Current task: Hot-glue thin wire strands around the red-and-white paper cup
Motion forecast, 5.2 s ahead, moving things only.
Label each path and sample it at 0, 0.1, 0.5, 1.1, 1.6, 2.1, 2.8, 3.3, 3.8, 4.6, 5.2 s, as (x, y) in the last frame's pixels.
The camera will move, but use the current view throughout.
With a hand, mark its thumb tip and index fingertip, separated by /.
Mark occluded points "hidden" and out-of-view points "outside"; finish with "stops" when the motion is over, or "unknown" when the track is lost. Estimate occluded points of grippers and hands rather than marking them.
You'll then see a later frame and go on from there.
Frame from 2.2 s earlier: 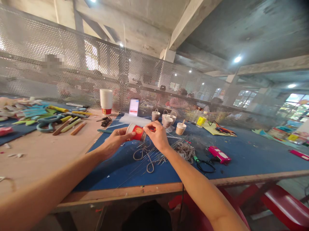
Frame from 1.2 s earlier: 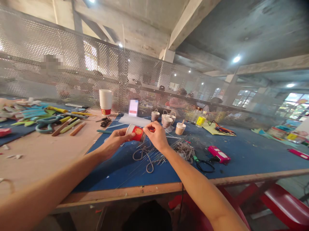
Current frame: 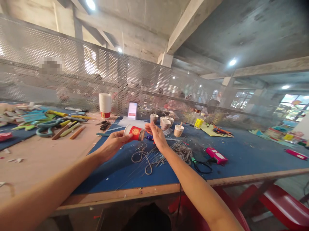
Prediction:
red-and-white paper cup: (134, 133) (134, 132) (132, 133) (130, 130) (129, 129) (128, 130) (132, 125) stops
blue hot glue gun: (150, 137) (150, 137) (150, 137) (150, 137) (155, 138) (161, 124) (157, 120) (151, 131) stops
left hand: (134, 135)/(136, 134) (133, 134)/(135, 133) (131, 131)/(133, 131) (129, 132)/(130, 130) (128, 129)/(128, 129) (127, 129)/(127, 129) (133, 125)/(132, 124) (134, 128)/(133, 127) stops
right hand: (151, 123)/(144, 126) (145, 127)/(142, 128) (139, 135)/(141, 128) (141, 136)/(141, 140) (156, 142)/(163, 146) (162, 126)/(161, 132) (152, 125)/(150, 128) (146, 136)/(149, 137) stops

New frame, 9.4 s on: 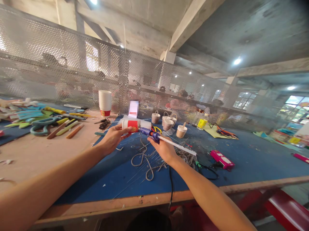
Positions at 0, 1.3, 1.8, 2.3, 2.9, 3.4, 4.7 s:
red-and-white paper cup: (131, 125) (135, 127) (134, 127) (134, 127) (134, 127) (135, 128) (136, 130)
blue hot glue gun: (151, 134) (154, 132) (162, 129) (160, 133) (159, 138) (151, 134) hidden
right hand: (149, 139)/(152, 136) (150, 137)/(153, 135) (158, 130)/(159, 134) (156, 137)/(160, 142) (156, 141)/(166, 146) (145, 138)/(148, 135) (145, 129)/(146, 131)

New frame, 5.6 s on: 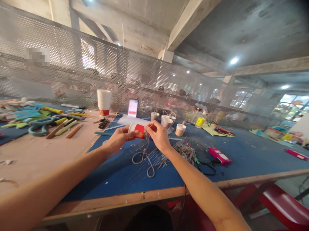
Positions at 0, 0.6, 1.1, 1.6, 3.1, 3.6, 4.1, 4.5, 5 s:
left hand: (141, 133)/(141, 131) (141, 132)/(143, 131) (141, 133)/(143, 131) (142, 133)/(143, 131) (141, 134)/(144, 131) (141, 135)/(144, 131) (141, 135)/(143, 132) (138, 129)/(140, 129) (136, 127)/(136, 127)
right hand: (145, 126)/(147, 129) (145, 125)/(148, 129) (146, 126)/(148, 129) (146, 127)/(148, 129) (146, 128)/(148, 130) (147, 128)/(148, 130) (152, 122)/(149, 128) (148, 128)/(148, 129) (147, 132)/(146, 131)

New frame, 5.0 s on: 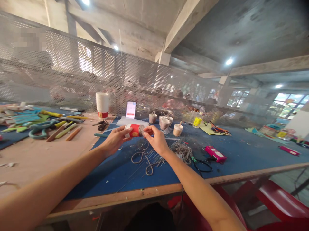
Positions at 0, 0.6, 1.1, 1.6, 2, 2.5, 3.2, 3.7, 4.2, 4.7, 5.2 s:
blue hot glue gun: hidden (157, 140) (159, 137) (161, 119) (158, 125) (153, 132) stops
right hand: (145, 133)/(144, 132) (159, 138)/(164, 142) (160, 139)/(166, 144) (163, 125)/(164, 126) (154, 130)/(154, 133) (148, 138)/(150, 138) stops

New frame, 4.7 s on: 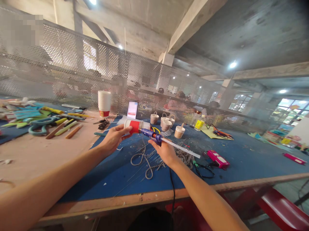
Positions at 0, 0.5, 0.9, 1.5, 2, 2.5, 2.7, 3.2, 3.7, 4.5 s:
red-and-white paper cup: (134, 126) (134, 126) (134, 127) (135, 127) (135, 128) (136, 128) (136, 128) (136, 129) (135, 127) (132, 133)
blue hot glue gun: (153, 135) (153, 135) (154, 134) (155, 134) (155, 134) (156, 134) (156, 134) (156, 133) (164, 129) (156, 141)
left hand: (133, 127)/(134, 127) (133, 127)/(134, 127) (134, 128)/(134, 127) (134, 129)/(135, 127) (135, 130)/(136, 128) (135, 129)/(137, 128) (136, 130)/(137, 129) (136, 130)/(137, 129) (133, 128)/(134, 128) (132, 136)/(131, 133)
right hand: (149, 141)/(152, 138) (149, 140)/(152, 138) (150, 140)/(152, 138) (151, 140)/(153, 137) (151, 139)/(153, 139) (152, 138)/(154, 138) (152, 138)/(154, 138) (152, 137)/(155, 138) (161, 132)/(161, 135) (156, 142)/(161, 147)

